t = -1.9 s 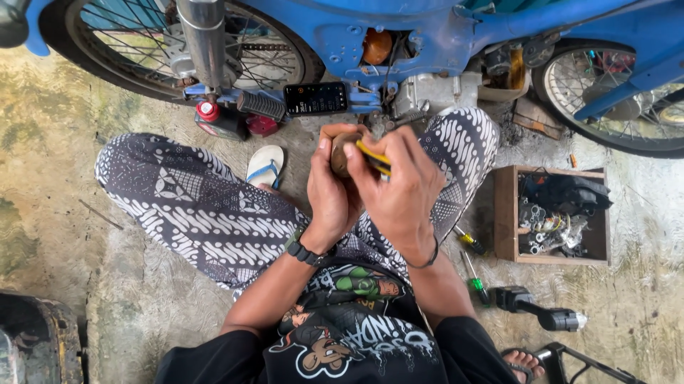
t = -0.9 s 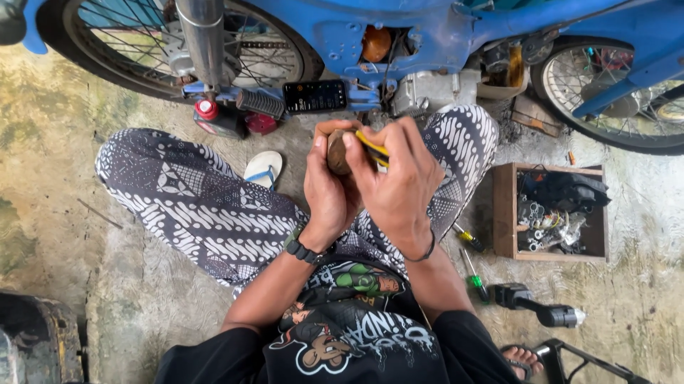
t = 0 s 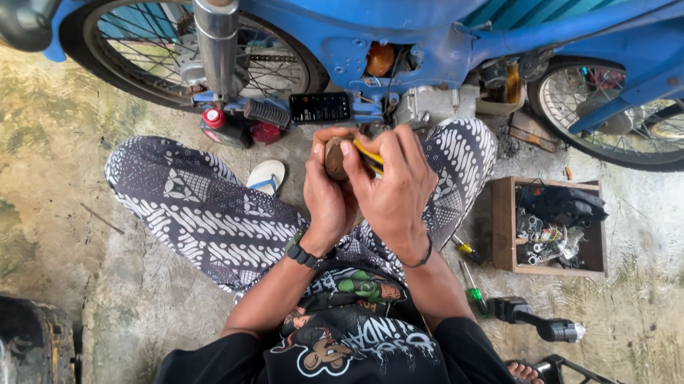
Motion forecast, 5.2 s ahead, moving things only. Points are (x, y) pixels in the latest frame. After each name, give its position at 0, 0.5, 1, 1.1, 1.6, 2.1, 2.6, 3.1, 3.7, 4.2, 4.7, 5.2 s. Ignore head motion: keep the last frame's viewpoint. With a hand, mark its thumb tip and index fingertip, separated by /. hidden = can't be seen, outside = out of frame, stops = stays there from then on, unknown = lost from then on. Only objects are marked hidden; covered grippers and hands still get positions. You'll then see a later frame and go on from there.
round brown piston: (340, 158) (324, 157) (313, 160) (310, 159) (301, 158) (297, 161) (291, 159) (292, 158) (294, 158) stops
yellow utility knife: (370, 156) (347, 160) (335, 156) (331, 157) (324, 159) (328, 155) (328, 151) (320, 161) (321, 161) (323, 161) (329, 156) (326, 166)
left hand: (319, 147)/(344, 133) (302, 147)/(328, 133) (291, 148)/(316, 133) (288, 148)/(313, 134) (277, 147)/(303, 134) (272, 148)/(297, 135) stops
right hand: (345, 145)/(365, 157) (320, 151)/(343, 160) (310, 149)/(332, 156) (305, 149)/(328, 158) (293, 155)/(321, 158) (299, 147)/(325, 154) (301, 144)/(325, 151) (290, 158)/(318, 161) (290, 157)/(318, 162) (295, 158)/(322, 163) (301, 153)/(326, 156) (297, 162)/(323, 166)

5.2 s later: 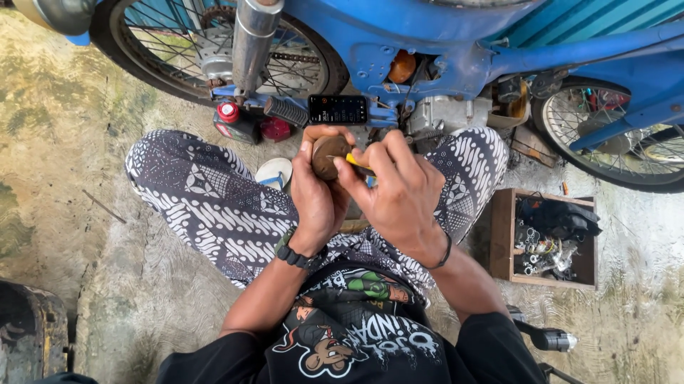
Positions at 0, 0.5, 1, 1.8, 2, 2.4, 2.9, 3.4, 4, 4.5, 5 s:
round brown piston: (331, 157) (329, 155) (330, 154) (327, 155) (328, 155) (327, 155) (327, 154) (326, 155) (319, 153) (312, 152) (305, 153)
yellow utility knife: (364, 166) (365, 161) (370, 154) (364, 162) (365, 159) (364, 160) (365, 156) (364, 151) (351, 159) (349, 149) (341, 149)
left hand: (306, 142)/(332, 136) (306, 140)/(331, 134) (307, 139)/(334, 131) (302, 141)/(329, 134) (304, 140)/(330, 134) (303, 140)/(329, 134) (304, 140)/(331, 132) (305, 139)/(331, 132) (294, 138)/(320, 133) (288, 137)/(316, 131) (280, 138)/(306, 130)
right hand: (337, 161)/(361, 166) (337, 156)/(361, 161) (344, 147)/(369, 156) (335, 158)/(361, 162) (339, 155)/(364, 159) (338, 156)/(360, 162) (338, 152)/(365, 158) (340, 145)/(364, 151) (325, 156)/(349, 156) (323, 144)/(349, 148) (316, 146)/(340, 150)

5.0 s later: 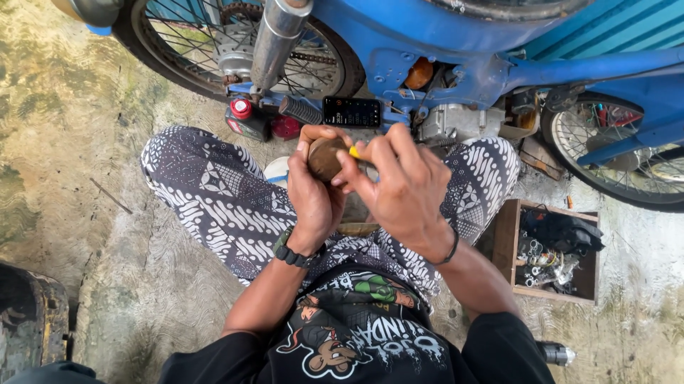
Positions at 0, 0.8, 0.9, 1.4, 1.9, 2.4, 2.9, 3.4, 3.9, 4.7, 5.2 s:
round brown piston: (327, 159) (319, 159) (318, 159) (316, 158) (309, 157) (307, 156) (307, 155) (306, 156) stops
yellow utility knife: (366, 158) (354, 161) (355, 158) (347, 163) (344, 159) (346, 153) (347, 157) (341, 164) (340, 160) (335, 157) (334, 159)
left hand: (303, 143)/(329, 137) (294, 144)/(320, 139) (294, 145)/(321, 141) (289, 143)/(315, 139) (283, 144)/(308, 138) (282, 143)/(307, 134) (281, 142)/(308, 136) (280, 141)/(307, 136) stops
right hand: (341, 154)/(364, 159) (329, 157)/(351, 161) (329, 155)/(353, 159) (322, 159)/(345, 163) (321, 156)/(343, 159) (322, 149)/(346, 155) (321, 154)/(345, 158) (314, 162)/(339, 164) (313, 157)/(339, 162) (310, 154)/(335, 158) (307, 157)/(332, 160)

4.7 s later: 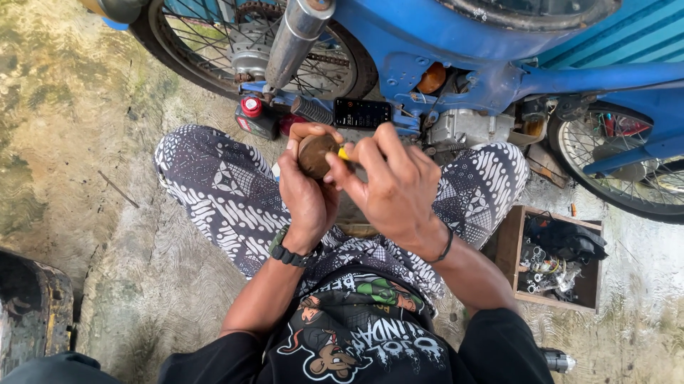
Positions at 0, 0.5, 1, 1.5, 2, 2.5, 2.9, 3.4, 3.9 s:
yellow utility knife: (355, 159) (353, 161) (354, 161) (354, 158) (358, 154) (361, 154) (360, 156) (359, 156) (428, 158)
right hand: (330, 155)/(354, 160) (327, 158)/(352, 162) (328, 157)/(352, 161) (330, 154)/(353, 158) (333, 148)/(358, 155) (337, 148)/(362, 153) (336, 150)/(361, 157) (336, 150)/(359, 157) (404, 138)/(416, 148)

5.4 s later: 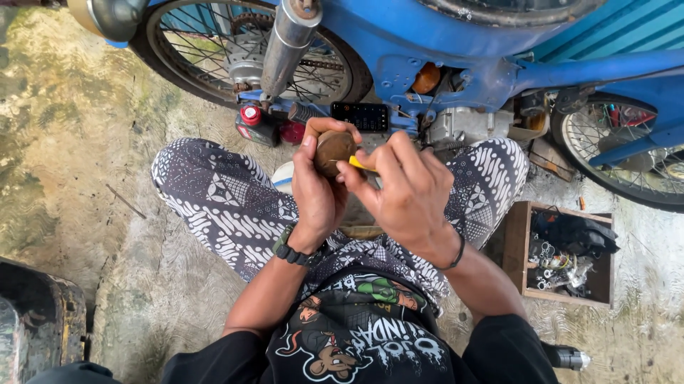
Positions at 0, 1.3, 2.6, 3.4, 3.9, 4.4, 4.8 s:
right hand: (340, 164)/(366, 166) (336, 164)/(361, 168) (338, 149)/(362, 156) (332, 157)/(355, 161) (332, 155)/(356, 160) (332, 152)/(359, 157) (332, 159)/(356, 162)

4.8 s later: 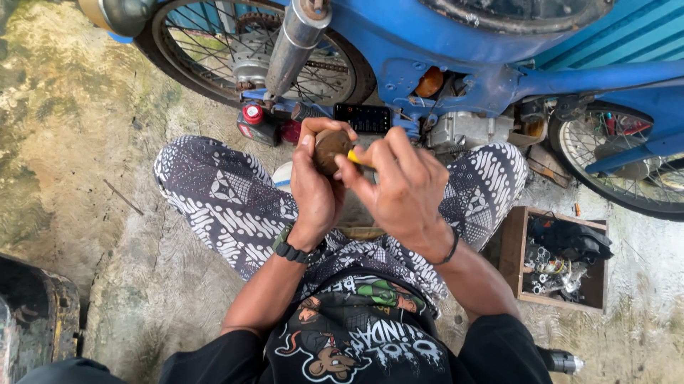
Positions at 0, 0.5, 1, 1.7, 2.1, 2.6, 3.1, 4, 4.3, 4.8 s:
round brown piston: (332, 151) (330, 151) (331, 151) (326, 148) (328, 149) (332, 149) (347, 145) (358, 142) stops
yellow utility knife: (364, 161) (364, 156) (366, 157) (361, 162) (362, 162) (421, 159) (425, 166) (378, 198) (388, 196) (417, 173)
left hand: (310, 136)/(334, 130) (307, 137)/(332, 129) (306, 136)/(332, 130) (301, 133)/(328, 126) (303, 133)/(330, 126) (308, 136)/(337, 123) (325, 122)/(356, 118) (332, 130)/(369, 117) (334, 135)/(367, 112) (320, 117)/(376, 120)
right hand: (339, 159)/(362, 163) (338, 153)/(363, 159) (342, 153)/(365, 159) (335, 158)/(361, 163) (334, 162)/(362, 163) (399, 141)/(408, 148) (410, 148)/(411, 151) (355, 195)/(346, 154) (364, 200)/(358, 168) (392, 163)/(395, 151)

